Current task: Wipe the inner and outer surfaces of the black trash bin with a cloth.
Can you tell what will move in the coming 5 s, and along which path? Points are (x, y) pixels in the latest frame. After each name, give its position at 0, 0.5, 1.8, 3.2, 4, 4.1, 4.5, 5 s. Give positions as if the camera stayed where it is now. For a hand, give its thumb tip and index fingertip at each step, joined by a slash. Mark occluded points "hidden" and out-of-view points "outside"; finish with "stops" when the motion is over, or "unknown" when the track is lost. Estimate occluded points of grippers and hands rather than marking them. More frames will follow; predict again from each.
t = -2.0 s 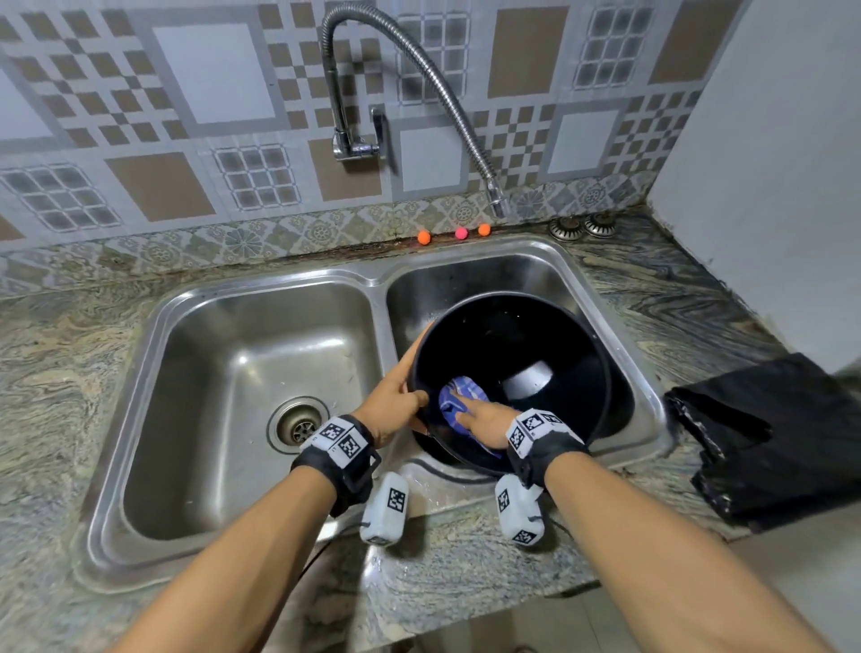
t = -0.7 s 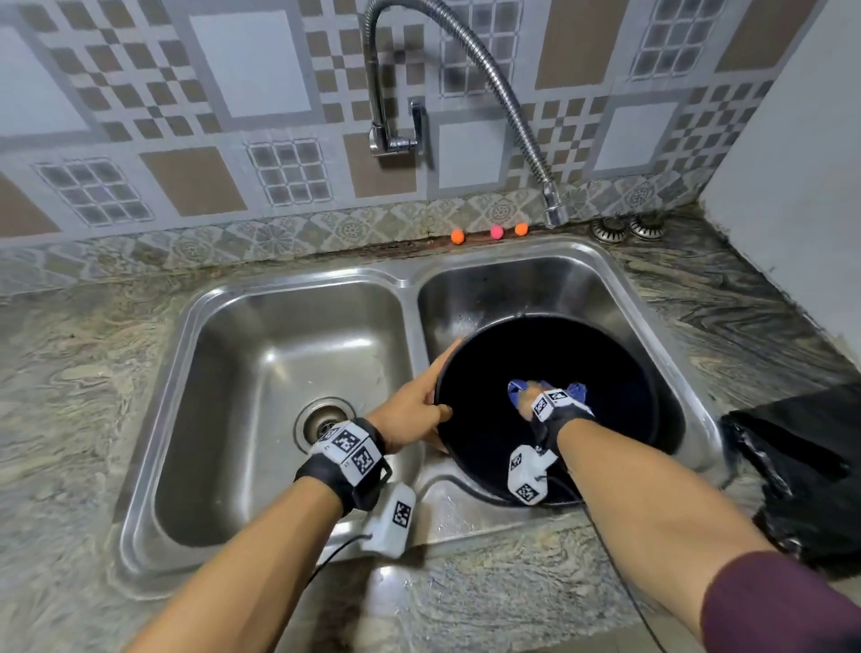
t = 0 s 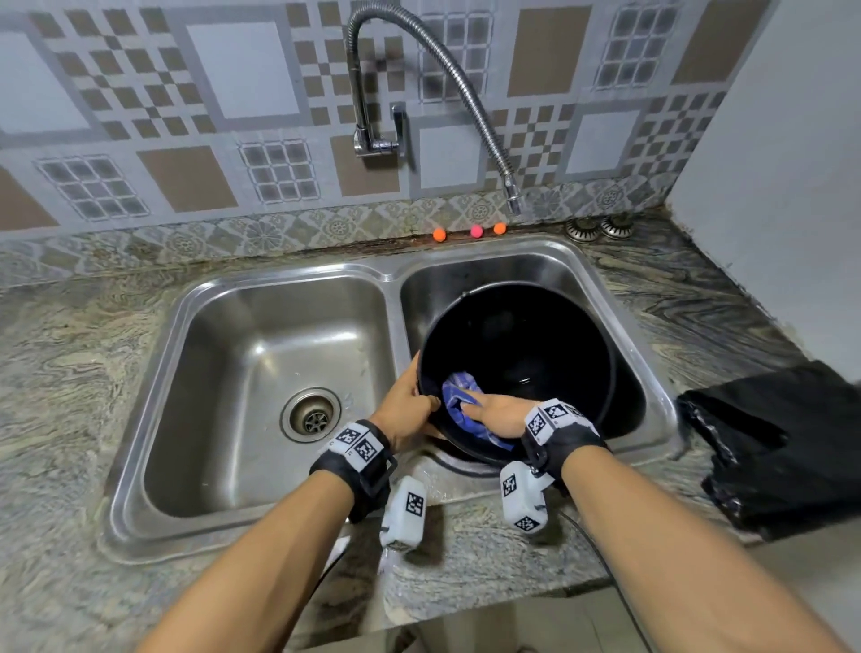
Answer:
blue checked cloth: (465, 404) (473, 437) (478, 390) (526, 368) (465, 396) (465, 402) (473, 427) (500, 355)
left hand: (434, 406)/(442, 349) (428, 383)/(445, 361) (425, 372)/(446, 307) (430, 390)/(448, 325) (429, 399)/(442, 346) (438, 410)/(448, 363) (432, 358)/(435, 316) (431, 359)/(457, 301)
right hand: (462, 404)/(455, 388) (472, 448)/(455, 421) (455, 387)/(463, 400) (518, 387)/(520, 370) (454, 387)/(453, 385) (455, 396)/(453, 393) (470, 423)/(465, 420) (508, 376)/(513, 362)

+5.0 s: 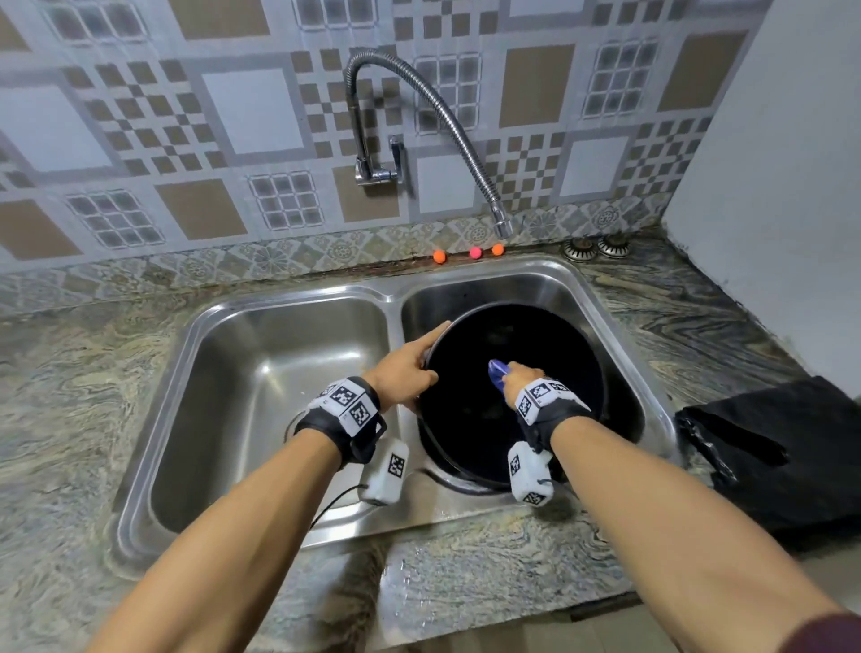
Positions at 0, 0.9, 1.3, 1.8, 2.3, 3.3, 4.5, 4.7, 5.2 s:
blue checked cloth: (499, 373) (476, 414) (478, 437) (488, 438) (548, 370) (470, 422) (505, 397) (473, 417) (482, 438)
left hand: (428, 377)/(453, 320) (429, 402)/(445, 352) (431, 416)/(446, 378) (451, 335)/(476, 311) (422, 380)/(451, 325) (438, 431)/(441, 375) (422, 407)/(438, 363) (427, 409)/(438, 345) (446, 435)/(459, 372)
right hand: (507, 394)/(512, 380) (470, 404)/(476, 394) (479, 441)/(472, 440) (489, 433)/(495, 434) (519, 365)/(523, 355) (467, 425)/(464, 422) (481, 410)/(484, 401) (463, 399)/(466, 419) (478, 431)/(466, 427)

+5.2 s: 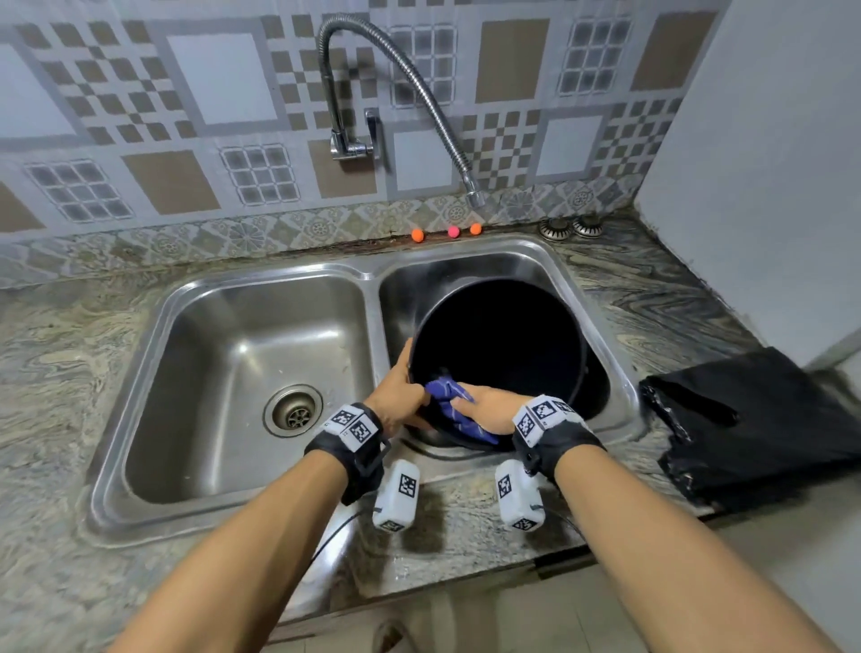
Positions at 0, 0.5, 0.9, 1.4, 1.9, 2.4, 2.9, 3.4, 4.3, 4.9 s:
black trash bin: (498, 362) (486, 368) (486, 361) (469, 372) (476, 370) (469, 369) (456, 352) (461, 351) (456, 332) (503, 338)
blue checked cloth: (455, 407) (470, 416) (488, 331) (446, 378) (436, 406) (474, 394) (656, 262) (556, 292) (545, 264) (496, 257)
left hand: (420, 403)/(432, 343) (418, 332)/(431, 286) (404, 379)/(422, 331) (384, 360)/(395, 360) (397, 396)/(405, 394) (388, 401)/(398, 383) (390, 402)/(396, 394) (395, 388)/(400, 383) (482, 340)/(479, 328) (440, 306)/(449, 304)
right hand: (451, 400)/(440, 397) (470, 399)/(467, 401) (495, 346)/(501, 335) (452, 381)/(453, 375) (437, 409)/(431, 408) (486, 377)/(472, 368) (700, 260)/(672, 267) (550, 319)/(560, 306) (543, 282)/(541, 276) (516, 296)/(496, 257)

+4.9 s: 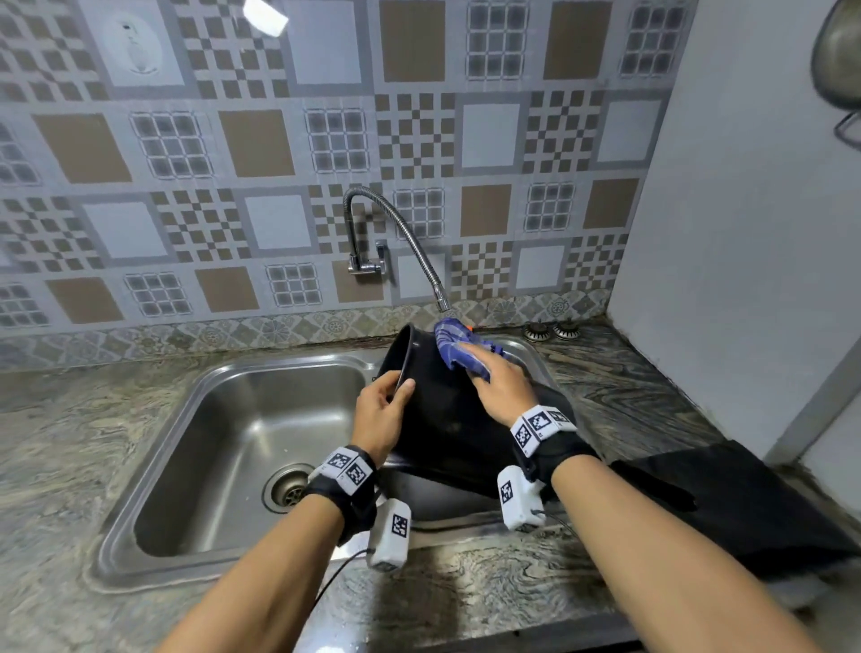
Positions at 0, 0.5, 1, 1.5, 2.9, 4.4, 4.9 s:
black trash bin: (464, 411) (492, 419) (497, 419) (487, 424) (486, 425) (492, 400) (474, 411)
blue checked cloth: (460, 346) (450, 359) (434, 361) (542, 358) (580, 370) (418, 365) (545, 351)
left hand: (413, 382)/(421, 381) (419, 388)/(429, 385) (402, 388)/(417, 382) (400, 388)/(413, 386) (402, 379)/(412, 381) (398, 370)/(412, 362) (389, 368)/(406, 365)
right hand: (477, 377)/(461, 346) (438, 383)/(440, 363) (419, 387)/(417, 354) (520, 370)/(530, 357) (568, 392)/(579, 376) (430, 388)/(419, 359) (530, 378)/(536, 355)

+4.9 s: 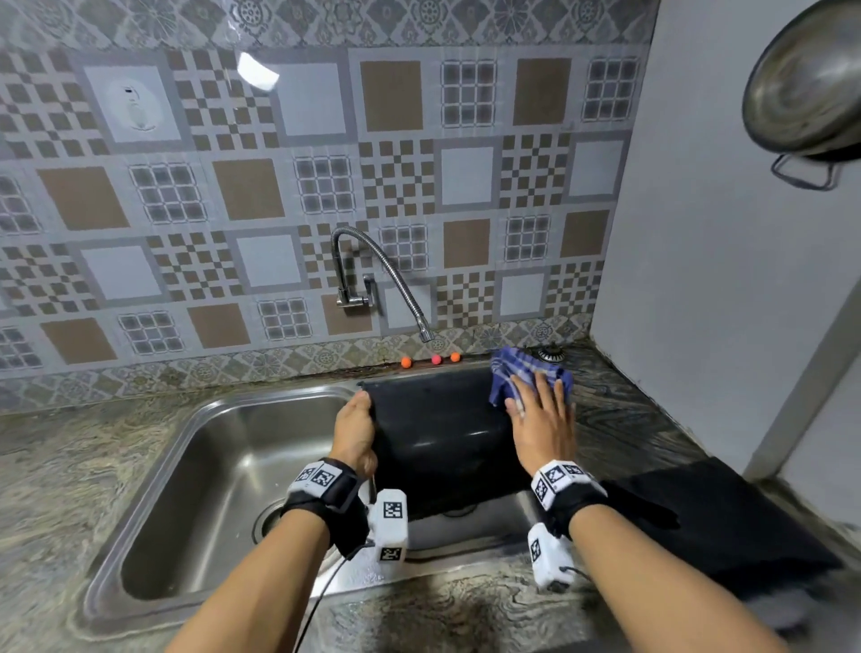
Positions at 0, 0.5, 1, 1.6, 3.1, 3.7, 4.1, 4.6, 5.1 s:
black trash bin: (457, 438) (467, 439) (465, 445) (466, 432) (466, 443) (466, 446) (482, 442) (464, 447) (470, 447)
blue checked cloth: (525, 376) (567, 392) (559, 374) (478, 375) (563, 414) (559, 399) (438, 394) (525, 397) (573, 414)
left hand: (374, 398)/(391, 395) (381, 398)/(398, 382) (376, 419)/(395, 402) (369, 396)/(386, 393) (376, 395)/(396, 384) (378, 407)/(395, 388) stops
right hand: (511, 403)/(516, 380) (567, 397)/(572, 397) (557, 382)/(569, 374) (483, 412)/(477, 381) (555, 409)/(570, 409) (560, 405)/(573, 391) (458, 428)/(446, 385) (511, 430)/(520, 398) (575, 418)/(580, 427)

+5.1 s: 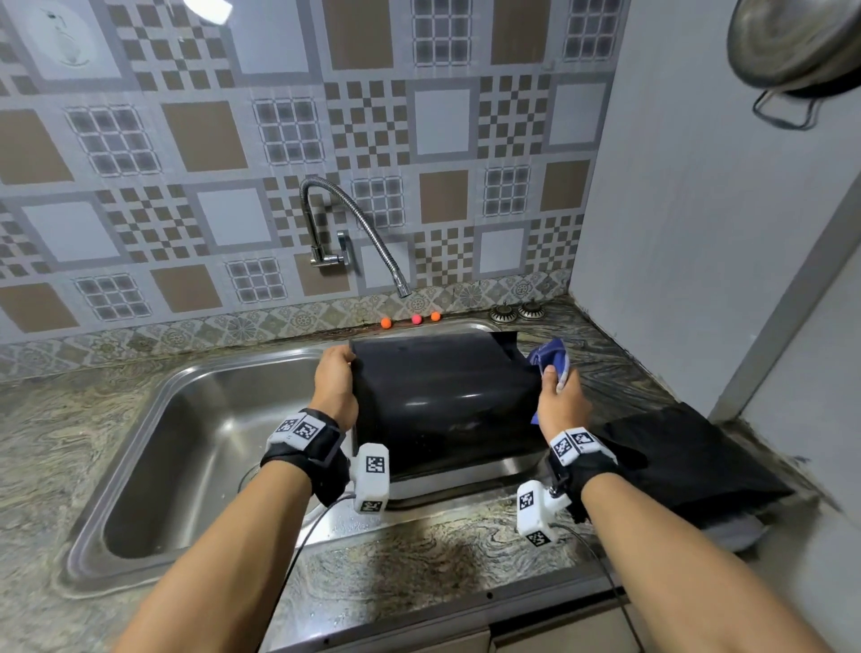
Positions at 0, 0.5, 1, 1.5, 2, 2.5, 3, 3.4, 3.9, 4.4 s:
black trash bin: (449, 400) (451, 393) (475, 390) (445, 394) (448, 398) (459, 395) (462, 398) (475, 389) (449, 393) (452, 398)
blue checked cloth: (550, 365) (549, 350) (407, 353) (496, 341) (555, 367) (567, 348) (524, 306) (409, 361) (563, 372) (558, 360)
left hand: (359, 358)/(366, 348) (364, 356)/(381, 336) (377, 344)/(393, 342) (353, 346)/(371, 347) (352, 356)/(364, 345) (369, 358)/(388, 339) (371, 366)/(382, 352) (373, 362)/(386, 350) (354, 355)/(363, 353) (358, 342)/(377, 351)
right hand: (552, 369)/(557, 377) (553, 350)/(558, 359) (422, 384)/(412, 347) (484, 373)/(493, 344) (555, 371)/(557, 374) (569, 352)/(570, 363) (519, 337)/(532, 315) (419, 399)/(407, 364) (563, 372)/(567, 375) (561, 360)/(558, 375)

